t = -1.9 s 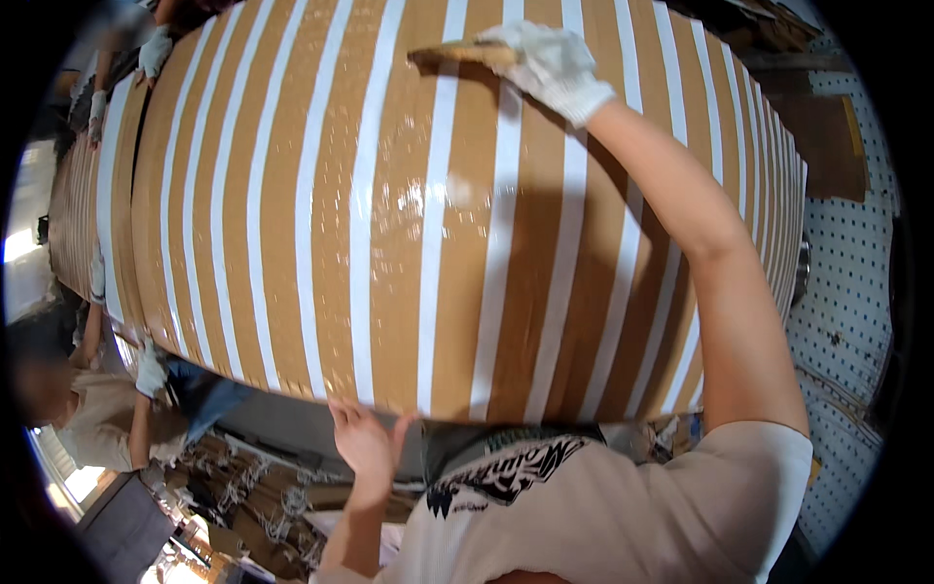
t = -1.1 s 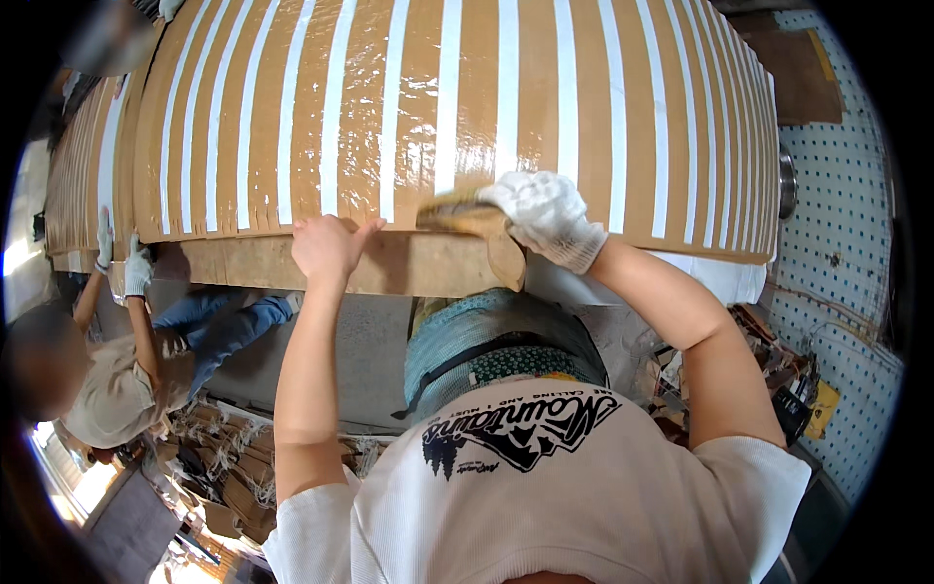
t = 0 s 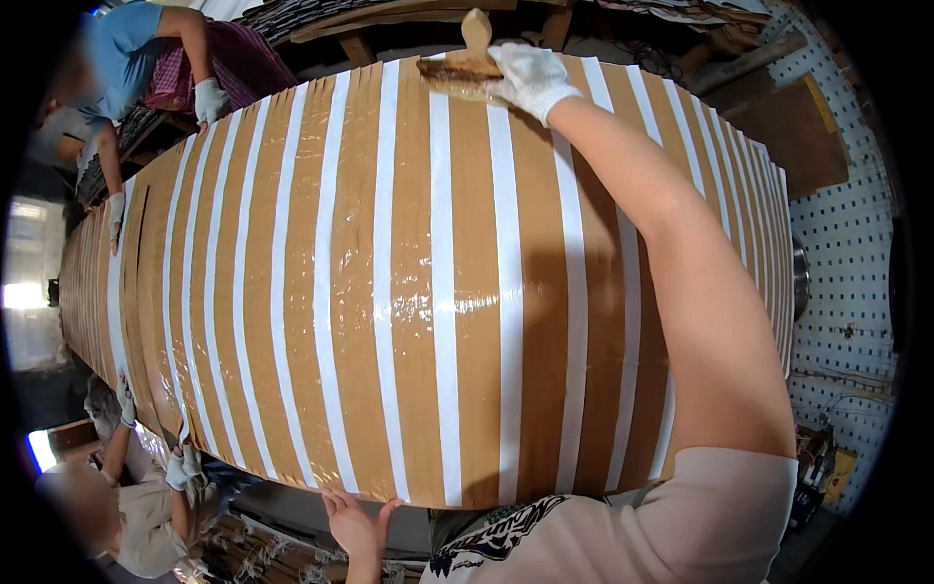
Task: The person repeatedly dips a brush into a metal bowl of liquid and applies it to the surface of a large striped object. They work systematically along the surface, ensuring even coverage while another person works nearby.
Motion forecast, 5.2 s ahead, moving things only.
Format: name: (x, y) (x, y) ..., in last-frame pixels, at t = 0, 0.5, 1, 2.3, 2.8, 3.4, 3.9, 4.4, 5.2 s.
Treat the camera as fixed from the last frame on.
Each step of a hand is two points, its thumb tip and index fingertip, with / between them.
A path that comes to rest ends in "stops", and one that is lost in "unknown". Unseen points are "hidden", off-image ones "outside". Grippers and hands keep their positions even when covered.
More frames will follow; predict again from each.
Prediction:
wide wooden-handled brush: (467, 64) (517, 341) (556, 418) (519, 69) (503, 54) (427, 46) (350, 38) (266, 60) (629, 87)
left hand: (402, 504)/(333, 492) (399, 494)/(338, 485) (398, 483)/(349, 490) (392, 498)/(349, 490) (394, 502)/(338, 485) (398, 494)/(336, 481) (400, 498)/(346, 487) (424, 502)/(359, 488) (399, 497)/(344, 487)
right hand: (486, 86)/(499, 63) (552, 328)/(544, 322) (592, 422)/(588, 406) (535, 86)/(553, 61) (522, 70)/(529, 41) (441, 58)/(448, 28) (361, 50)/(373, 19) (251, 75)/(274, 63) (617, 91)/(640, 90)

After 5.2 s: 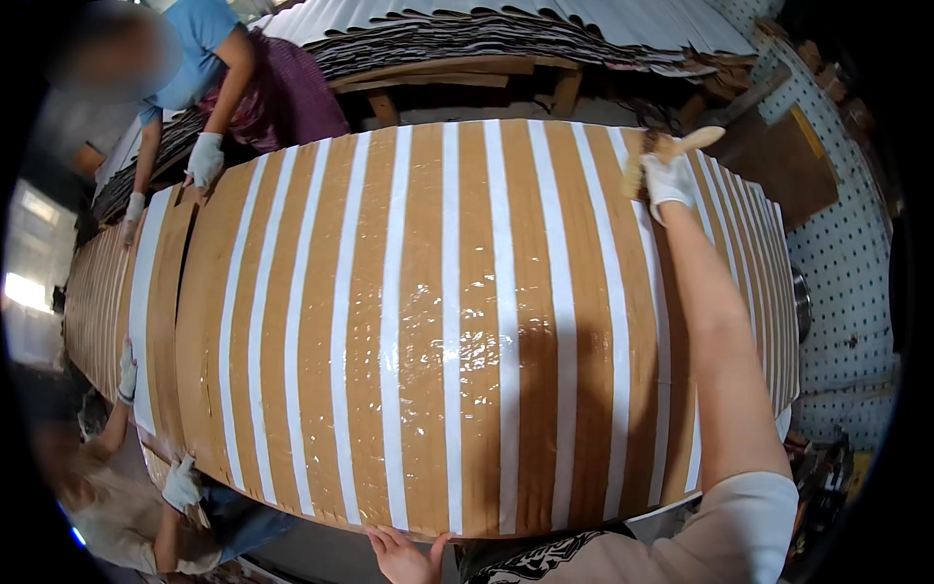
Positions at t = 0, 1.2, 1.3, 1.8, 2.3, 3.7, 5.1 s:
wide wooden-handled brush: (654, 152) (527, 191) (369, 248) (675, 264) (368, 382) (359, 469) (551, 481)
left hand: (446, 536)/(387, 528) (453, 527)/(387, 521) (454, 528)/(387, 521) (451, 523)/(383, 515) (451, 526)/(384, 517) (390, 543)/(380, 515) (431, 524)/(386, 526)
right hand: (645, 156)/(662, 153) (522, 213)/(538, 214) (378, 272)/(399, 271) (666, 269)/(677, 264) (372, 407)/(402, 406) (375, 506)/(382, 495) (554, 515)/(561, 502)

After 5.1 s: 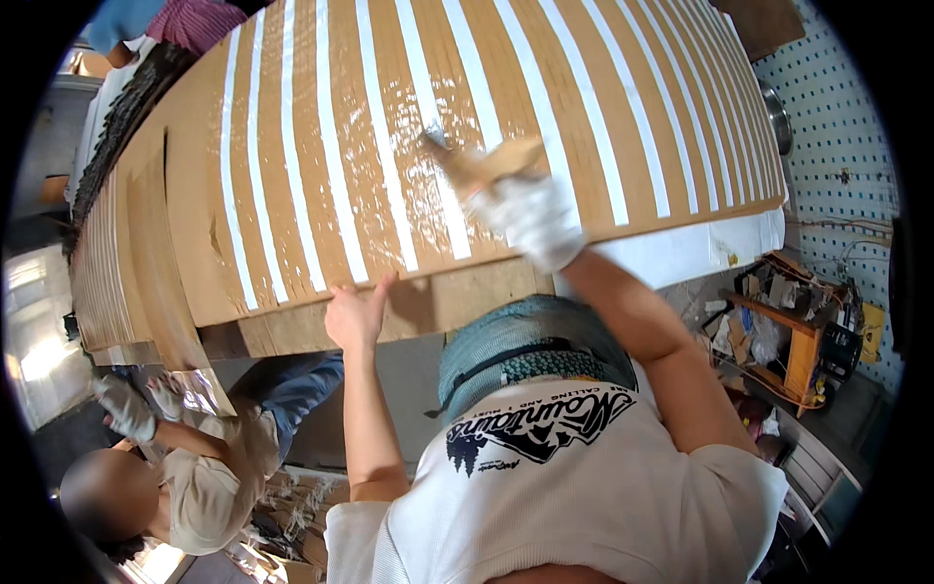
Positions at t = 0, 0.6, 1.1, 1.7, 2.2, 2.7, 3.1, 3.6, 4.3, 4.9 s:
wide wooden-handled brush: (474, 168) (382, 66) outside (410, 59) (470, 153) (626, 77) (726, 163) (777, 253) (796, 149) (755, 125)
left hand: (394, 279)/(359, 303) (395, 291)/(352, 301) (394, 311)/(356, 317) (381, 299)/(327, 300) (382, 283)/(339, 287) (530, 393)/(504, 396) (569, 424)/(570, 430) (629, 340)/(620, 352) (726, 213)/(718, 182) (732, 222)/(724, 187)
right hand: (490, 207)/(498, 199) (397, 85)/(425, 86) outside (412, 71)/(459, 77) (488, 130)/(469, 120) (633, 91)/(630, 80) (718, 165)/(713, 158) (792, 251)/(780, 242) (798, 152)/(795, 155) (755, 128)/(755, 132)

